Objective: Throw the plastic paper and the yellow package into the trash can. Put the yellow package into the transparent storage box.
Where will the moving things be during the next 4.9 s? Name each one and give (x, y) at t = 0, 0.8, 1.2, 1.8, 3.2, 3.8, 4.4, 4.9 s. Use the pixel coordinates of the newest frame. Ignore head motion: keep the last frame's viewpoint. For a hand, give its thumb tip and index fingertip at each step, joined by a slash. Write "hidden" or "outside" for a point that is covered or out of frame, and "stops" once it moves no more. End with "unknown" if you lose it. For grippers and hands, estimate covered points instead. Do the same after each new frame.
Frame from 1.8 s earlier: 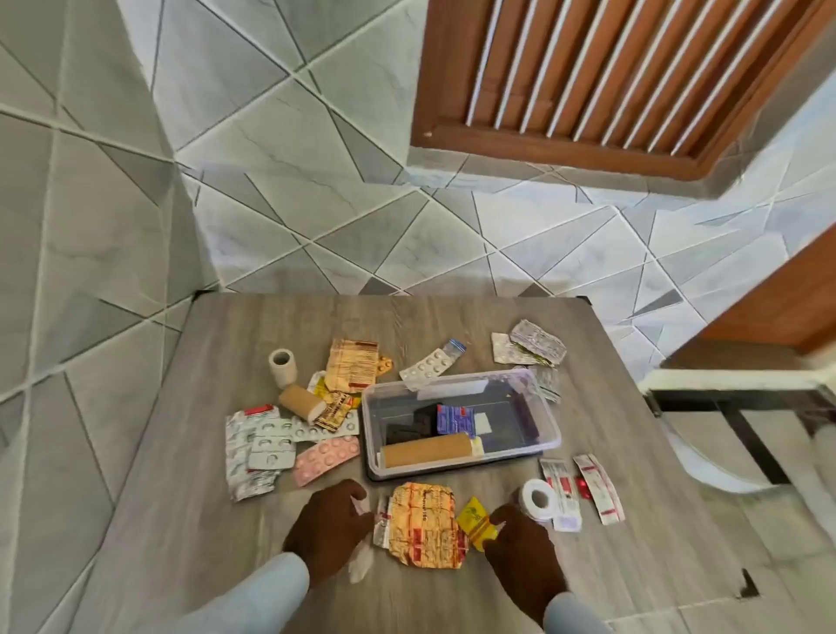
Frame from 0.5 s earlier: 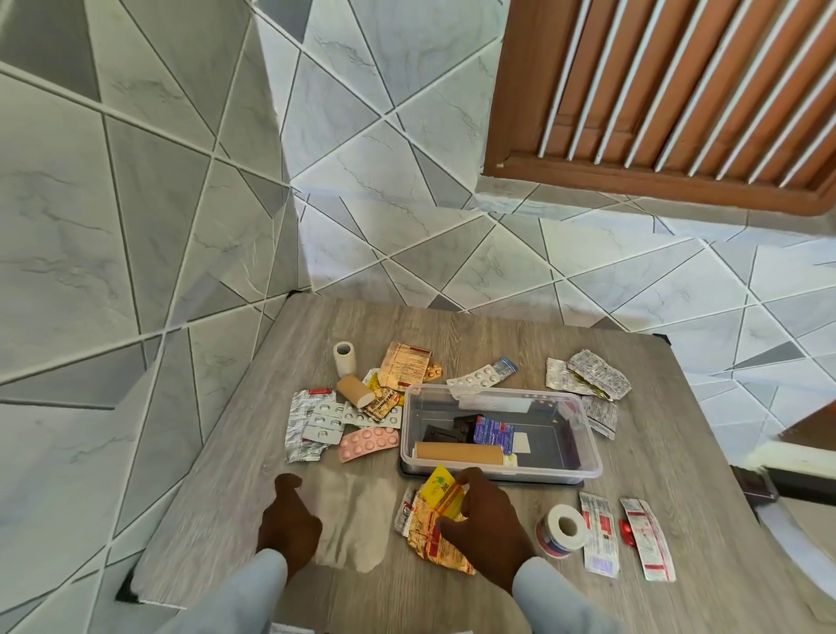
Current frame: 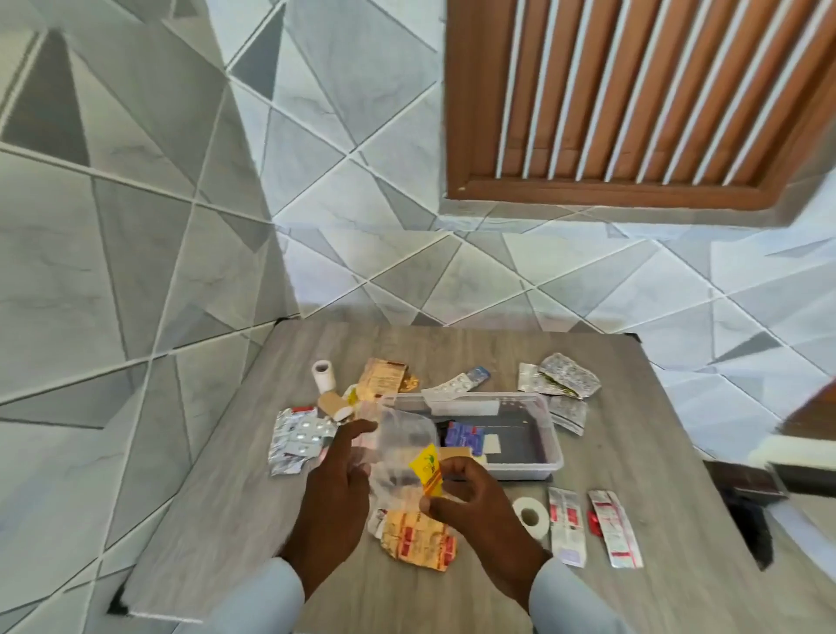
clear plastic wrapper: (396, 451) (750, 563) outside outside (701, 521) (701, 521) hidden hidden
small yellow packet: (427, 469) (775, 598) outside outside (706, 534) (706, 534) hidden hidden
left hand: (361, 462)/(381, 426) (786, 596)/(780, 585) outside outside (702, 505)/(692, 497) (758, 372)/(763, 367) outside/(833, 301) (560, 552)/(547, 508)
right hand: (418, 508)/(431, 475) outside/(826, 630) outside outside (736, 522)/(741, 527) (786, 376)/(778, 365) outside (716, 440)/(700, 399)

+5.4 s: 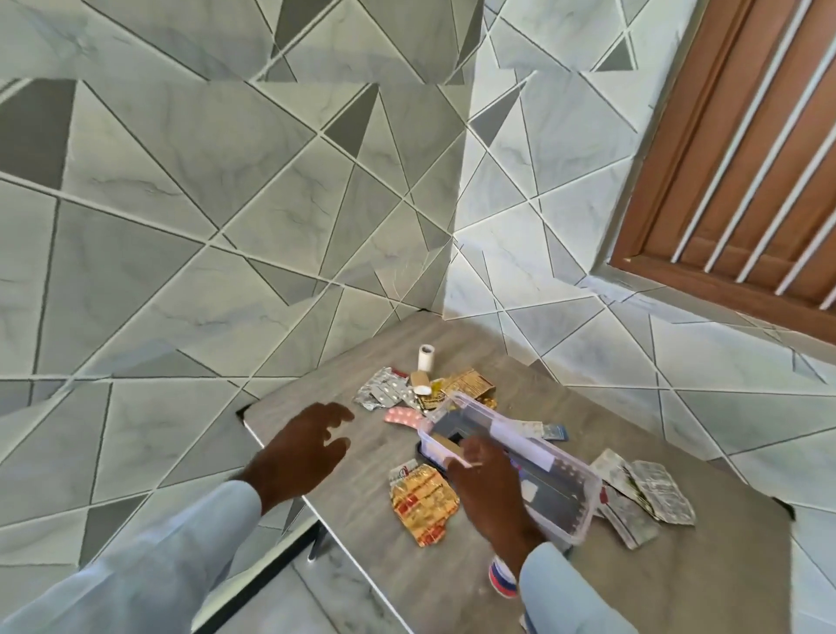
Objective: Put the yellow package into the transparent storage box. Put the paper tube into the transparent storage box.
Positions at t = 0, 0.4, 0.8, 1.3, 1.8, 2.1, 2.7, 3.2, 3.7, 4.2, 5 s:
orange and red foil medicine packs: (423, 502) (423, 502) (404, 487) (398, 462) (520, 459) (545, 476) (539, 489) (524, 468) stops
short tan paper roll: (421, 383) (421, 383) (421, 383) (421, 383) (421, 383) (421, 383) (421, 383) (421, 383) (421, 383) (421, 383) (420, 365)
left hand: (348, 444)/(357, 422) (389, 462)/(384, 446) (395, 466)/(409, 452) (381, 438)/(406, 440) (500, 450)/(515, 425) (528, 458)/(542, 442) (529, 476)/(546, 471) (459, 399)/(469, 392) (397, 372)/(409, 364) (404, 357)/(414, 338) (405, 346)/(411, 340)
right hand: (448, 461)/(455, 448) (428, 500)/(454, 498) (411, 487)/(429, 482) (409, 455)/(414, 457) (540, 464)/(549, 452) (568, 475)/(577, 468) (556, 508)/(562, 496) (509, 426)/(515, 421) (417, 385)/(427, 380) (416, 376)/(427, 366) (419, 366)/(425, 367)

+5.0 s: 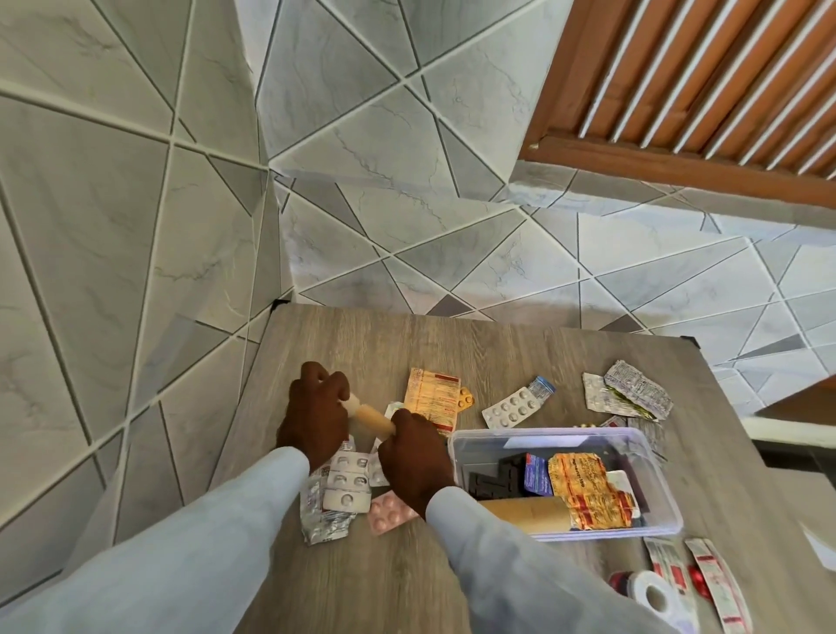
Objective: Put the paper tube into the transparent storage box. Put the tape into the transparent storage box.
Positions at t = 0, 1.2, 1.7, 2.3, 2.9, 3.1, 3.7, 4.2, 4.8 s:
white paper roll: (346, 403) (503, 470) (490, 483) stops
short tan paper roll: (375, 420) (533, 458) (519, 454) (499, 456) (480, 458) stops
red, white and blue tape roll: (649, 596) hidden hidden hidden (654, 588) (640, 524) (523, 467) stops
left hand: (336, 409)/(344, 398) (490, 493)/(494, 462) (469, 475)/(475, 469) (503, 470)/(509, 459) (631, 525)/(640, 520) (610, 510)/(629, 485) (480, 450)/(494, 432) (551, 453)/(562, 441) (697, 593)/(642, 559)
right hand: (392, 436)/(393, 425) (545, 470)/(551, 458) (549, 463)/(537, 449) (566, 478)/(557, 454) (646, 605)/(651, 545) (637, 532)/(654, 498) (515, 451)/(540, 445) (579, 455)/(580, 459) (711, 584)/(734, 556)

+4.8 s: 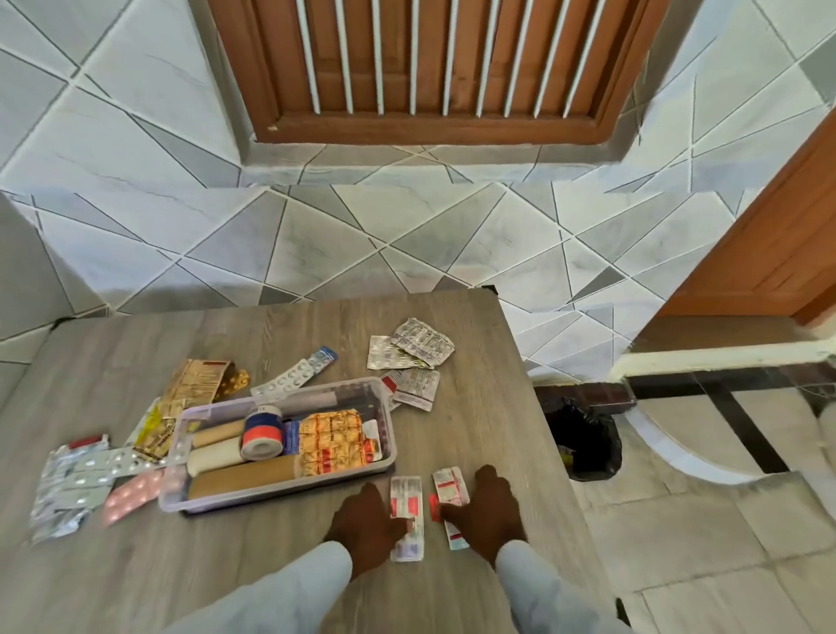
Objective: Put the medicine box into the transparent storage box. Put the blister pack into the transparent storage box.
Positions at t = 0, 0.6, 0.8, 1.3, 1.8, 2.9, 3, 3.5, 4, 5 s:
white medicine strip with red label: (408, 518) (417, 509) (356, 449) (337, 421) (328, 431) (349, 458) stops
blister strip of red pills: (451, 505) (456, 469) (410, 416) (368, 393) (349, 418) (364, 398) stops
bunch of silver printed blister packs: (410, 345) (410, 345) (410, 345) (410, 345) (410, 345) (402, 352) (404, 344) (335, 407) (331, 443) (338, 444)
long silver blister strip of white pills: (282, 383) (282, 383) (282, 383) (282, 383) (282, 383) (282, 383) (282, 383) (282, 383) (282, 383) (300, 369)
silver blister pack with red mark: (413, 387) (413, 387) (413, 387) (413, 387) (413, 387) (413, 387) (413, 387) (413, 387) (413, 387) (392, 388)
left hand: (409, 517)/(382, 498) (417, 509)/(409, 505) (347, 454)/(344, 442) (328, 441)/(337, 425) (316, 440)/(334, 425) (397, 346)/(383, 344) (394, 340)/(390, 337) (316, 412)/(316, 385) (311, 434)/(323, 408) (308, 373)/(297, 349)
right hand: (434, 506)/(475, 478) (444, 478)/(444, 478) (398, 422)/(396, 409) (340, 415)/(350, 398) (352, 434)/(352, 435) (409, 359)/(429, 338) (410, 355)/(428, 331) (353, 406)/(358, 380) (351, 439)/(348, 406) (406, 396)/(386, 356)

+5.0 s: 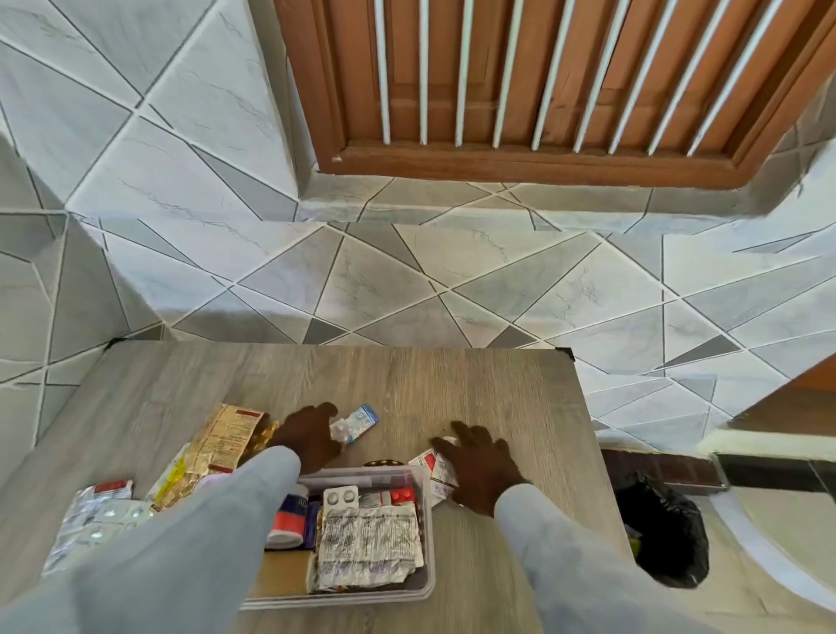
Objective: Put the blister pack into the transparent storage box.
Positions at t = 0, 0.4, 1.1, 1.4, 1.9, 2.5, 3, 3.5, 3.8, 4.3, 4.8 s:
long silver blister strip of white pills: (336, 431) (345, 441) (333, 538) (328, 549) (310, 545) (318, 554) (310, 520) (310, 520) (310, 520) (310, 520) hidden
silver blister pack with red mark: (438, 473) (443, 472) (396, 528) (379, 531) (373, 533) (384, 510) (377, 520) (377, 520) (377, 520) hidden hidden
small blue blister pack: (361, 420) (361, 420) (361, 420) (361, 420) (361, 420) (361, 420) (361, 420) (355, 411) (333, 401) (328, 536) (270, 604)
small orange blister strip: (383, 463) (383, 463) (383, 463) (383, 463) (383, 463) (383, 463) (383, 463) (373, 461) (390, 420) (369, 537) (349, 544)
left hand: (343, 444)/(335, 410) (347, 458)/(347, 418) (371, 499)/(357, 477) (358, 499)/(341, 492) (330, 492)/(322, 493) (337, 503)/(346, 478) (350, 425)/(347, 416) (350, 429)/(346, 413) (340, 410)/(337, 406) (356, 530)/(357, 498) (132, 521)/(133, 512)
right hand: (452, 489)/(434, 433) (452, 480)/(444, 439) (395, 499)/(394, 488) (392, 514)/(398, 486) (386, 504)/(390, 478) (353, 530)/(348, 515) (379, 472)/(379, 459) (390, 454)/(395, 450) (403, 420)/(408, 407) (390, 526)/(394, 499) (260, 520)/(269, 505)

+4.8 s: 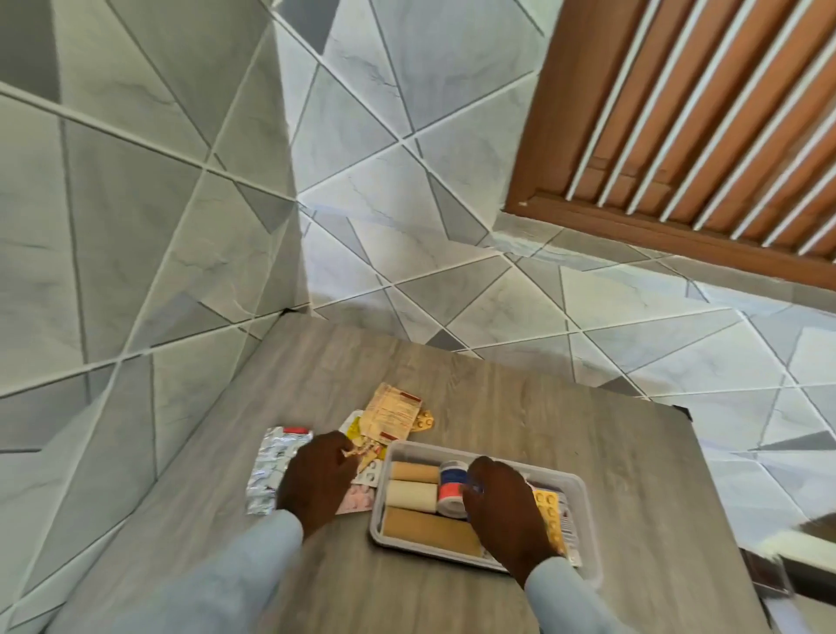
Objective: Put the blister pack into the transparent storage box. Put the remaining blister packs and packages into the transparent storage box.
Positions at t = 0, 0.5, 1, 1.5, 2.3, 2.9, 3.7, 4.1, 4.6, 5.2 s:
bunch of silver blister packs with red stripe: (276, 468) (286, 461) (291, 471) (267, 450) (464, 490) (506, 500) (541, 516) (526, 519) (528, 532) (520, 532)
large gold foil medicine pack: (389, 413) (387, 412) (390, 419) (396, 398) (525, 482) (555, 496) hidden hidden (550, 494) (550, 494)
left hand: (357, 459)/(355, 452) (306, 461)/(267, 428) (298, 464)/(265, 423) (260, 428)/(262, 417) (467, 468)/(466, 447) (510, 483)/(511, 455) (539, 506)/(547, 456) (530, 486)/(556, 459) (528, 525)/(526, 507) (542, 542)/(521, 485)
right hand: (465, 482)/(466, 473) (394, 414)/(415, 403) (382, 417)/(407, 413) (403, 393)/(396, 378) (553, 536)/(534, 499) (548, 555)/(529, 509) (555, 557)/(558, 528) (563, 528)/(575, 481) (552, 558)/(563, 548) (536, 551)/(547, 524)

